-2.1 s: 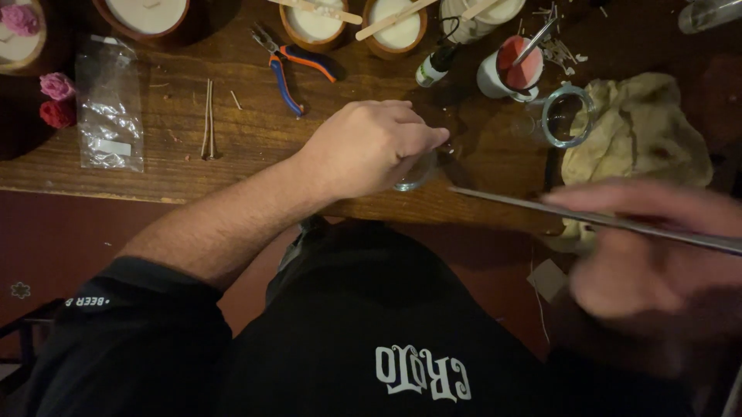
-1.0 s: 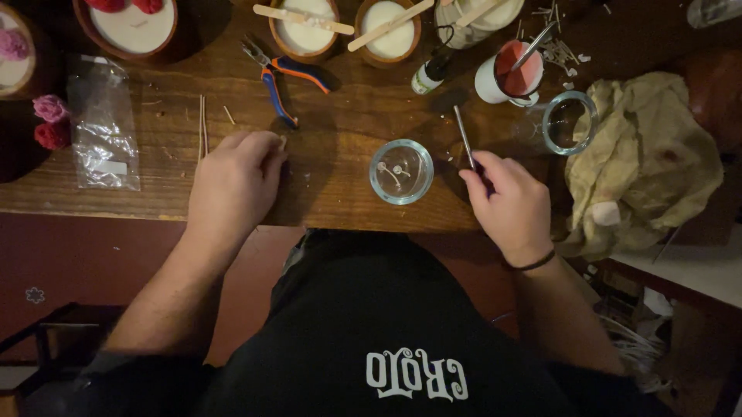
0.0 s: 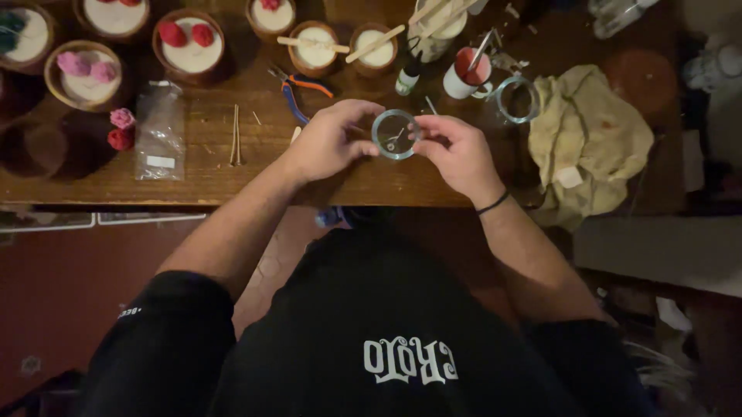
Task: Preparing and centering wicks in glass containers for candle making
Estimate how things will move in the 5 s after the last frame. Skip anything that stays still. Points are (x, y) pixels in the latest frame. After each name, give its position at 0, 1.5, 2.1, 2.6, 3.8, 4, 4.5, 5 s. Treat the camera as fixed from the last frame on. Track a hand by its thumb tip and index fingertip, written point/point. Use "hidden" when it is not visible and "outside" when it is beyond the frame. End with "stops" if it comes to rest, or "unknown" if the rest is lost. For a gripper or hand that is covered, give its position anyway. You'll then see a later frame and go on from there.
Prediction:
wooden wick-holder stick: (313, 45) (313, 45) (313, 45) (313, 45) (313, 45) (312, 46) (312, 46) (314, 25)
left hand: (383, 152)/(385, 110) (387, 130)/(389, 126) (381, 137)/(380, 128) (384, 138)/(384, 130) (277, 35)/(265, 56) (275, 40)/(282, 62) (278, 46)/(277, 58) (280, 24)/(274, 42)
right hand: (411, 145)/(414, 119) (400, 130)/(399, 130) (398, 139)/(400, 133) (400, 138)/(400, 131) (439, 165)/(436, 163) (436, 166)/(433, 164) stops

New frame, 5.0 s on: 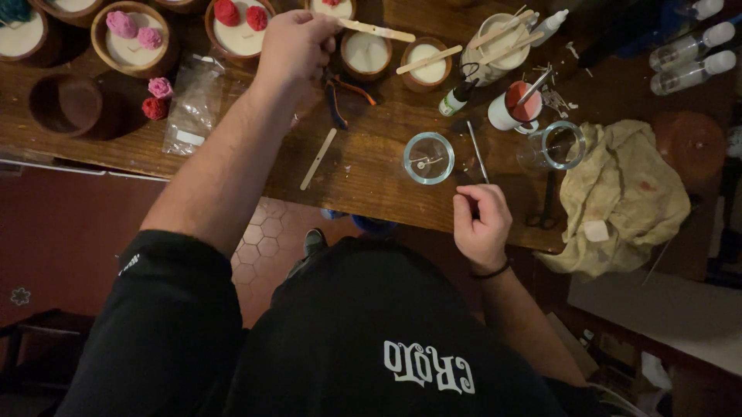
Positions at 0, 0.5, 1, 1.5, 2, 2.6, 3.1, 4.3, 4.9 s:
wooden wick-holder stick: (377, 30) (429, 94) (453, 159) (442, 160) (439, 158) stops
wooden wick-holder stick: (429, 60) (429, 60) (429, 60) (429, 60) (429, 60) (429, 60) (429, 60) (435, 48) (444, 45)
left hand: (341, 21)/(331, 38) (388, 60)/(380, 77) (434, 124)/(428, 137) (424, 124)/(422, 133) (420, 121)/(419, 130) (427, 120)/(421, 128) (407, 93)/(407, 93) (401, 64)/(400, 66) (400, 59)/(404, 62)
right hand: (462, 194)/(460, 190) (478, 184)/(477, 178) (458, 190)/(469, 183) (442, 191)/(453, 181) (440, 190)/(451, 181) (430, 195)/(444, 187) (450, 201)/(453, 192) stops

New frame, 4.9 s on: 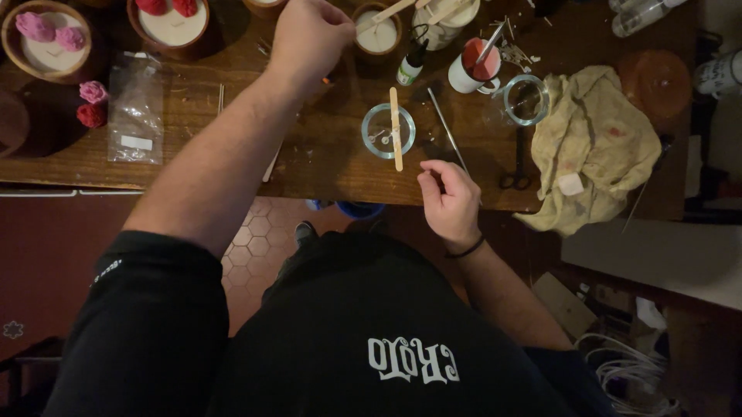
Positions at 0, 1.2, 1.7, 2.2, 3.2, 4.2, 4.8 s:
wooden wick-holder stick: (392, 10) (392, 141) (440, 124) (441, 127) (450, 129) (456, 133) (445, 136)
left hand: (348, 32)/(354, 34) (376, 96)/(380, 105) (375, 132)/(391, 127) (380, 131)/(396, 133) (384, 122)/(400, 115) (342, 129)/(347, 116) (334, 138)/(339, 125)
right hand: (424, 173)/(423, 165) (413, 172)/(418, 171) (451, 174)/(458, 179) (448, 175)/(456, 180) (456, 170)/(461, 173) (461, 172)/(469, 175) (450, 179)/(459, 182)

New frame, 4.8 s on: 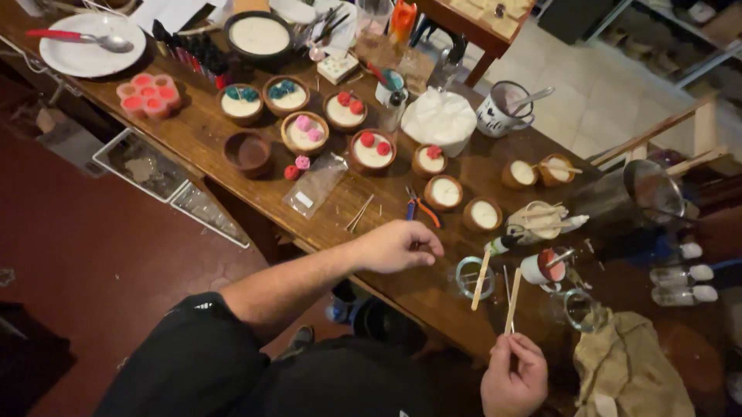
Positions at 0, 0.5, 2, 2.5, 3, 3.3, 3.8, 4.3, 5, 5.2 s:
wooden wick-holder stick: (512, 301) (514, 301) (479, 274) stops
left hand: (433, 262)/(440, 255) (433, 260)/(440, 254) (457, 305)/(475, 284) (453, 307)/(473, 284) (446, 282)/(458, 271) (454, 282)/(466, 263) (466, 299)/(471, 265) (464, 297)/(475, 264) (400, 315)/(404, 297) (383, 313)/(391, 296)
right hand: (503, 338)/(510, 344) (504, 337)/(508, 343) (472, 308)/(479, 307) (472, 309)/(478, 309) (464, 301)/(471, 302) (487, 302)/(494, 295) (479, 298)/(486, 270) (481, 299)/(488, 268) (491, 350)/(498, 336) (482, 364)/(485, 350)

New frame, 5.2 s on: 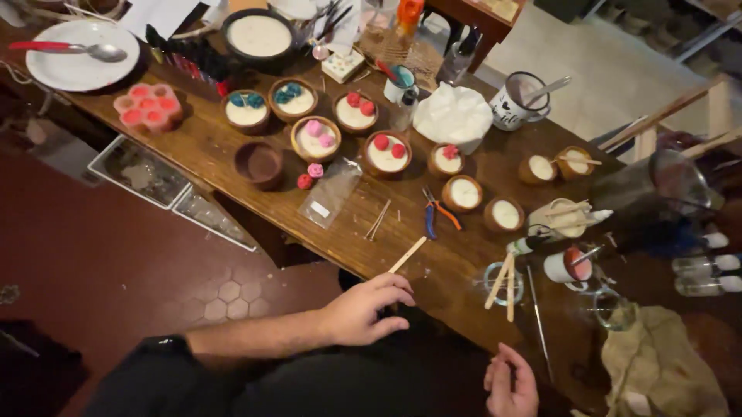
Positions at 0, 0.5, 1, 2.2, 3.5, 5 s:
left hand: (407, 324)/(412, 306) (403, 362)/(408, 342) outside outside outside outside
right hand: (503, 360)/(504, 346) (515, 395)/(514, 380) outside outside outside outside

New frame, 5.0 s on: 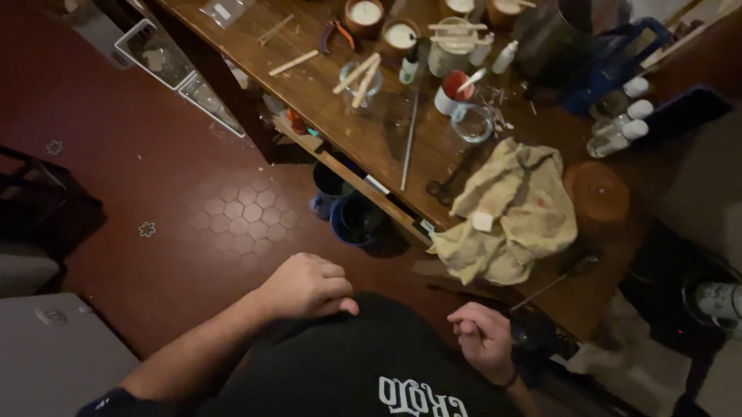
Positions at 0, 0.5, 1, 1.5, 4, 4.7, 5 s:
left hand: (358, 310)/(343, 295) (199, 261)/(192, 254) (161, 201)/(156, 203) (160, 174)/(152, 172) outside outside outside
right hand: (464, 324)/(450, 323) (348, 249)/(350, 250) outside outside outside outside outside

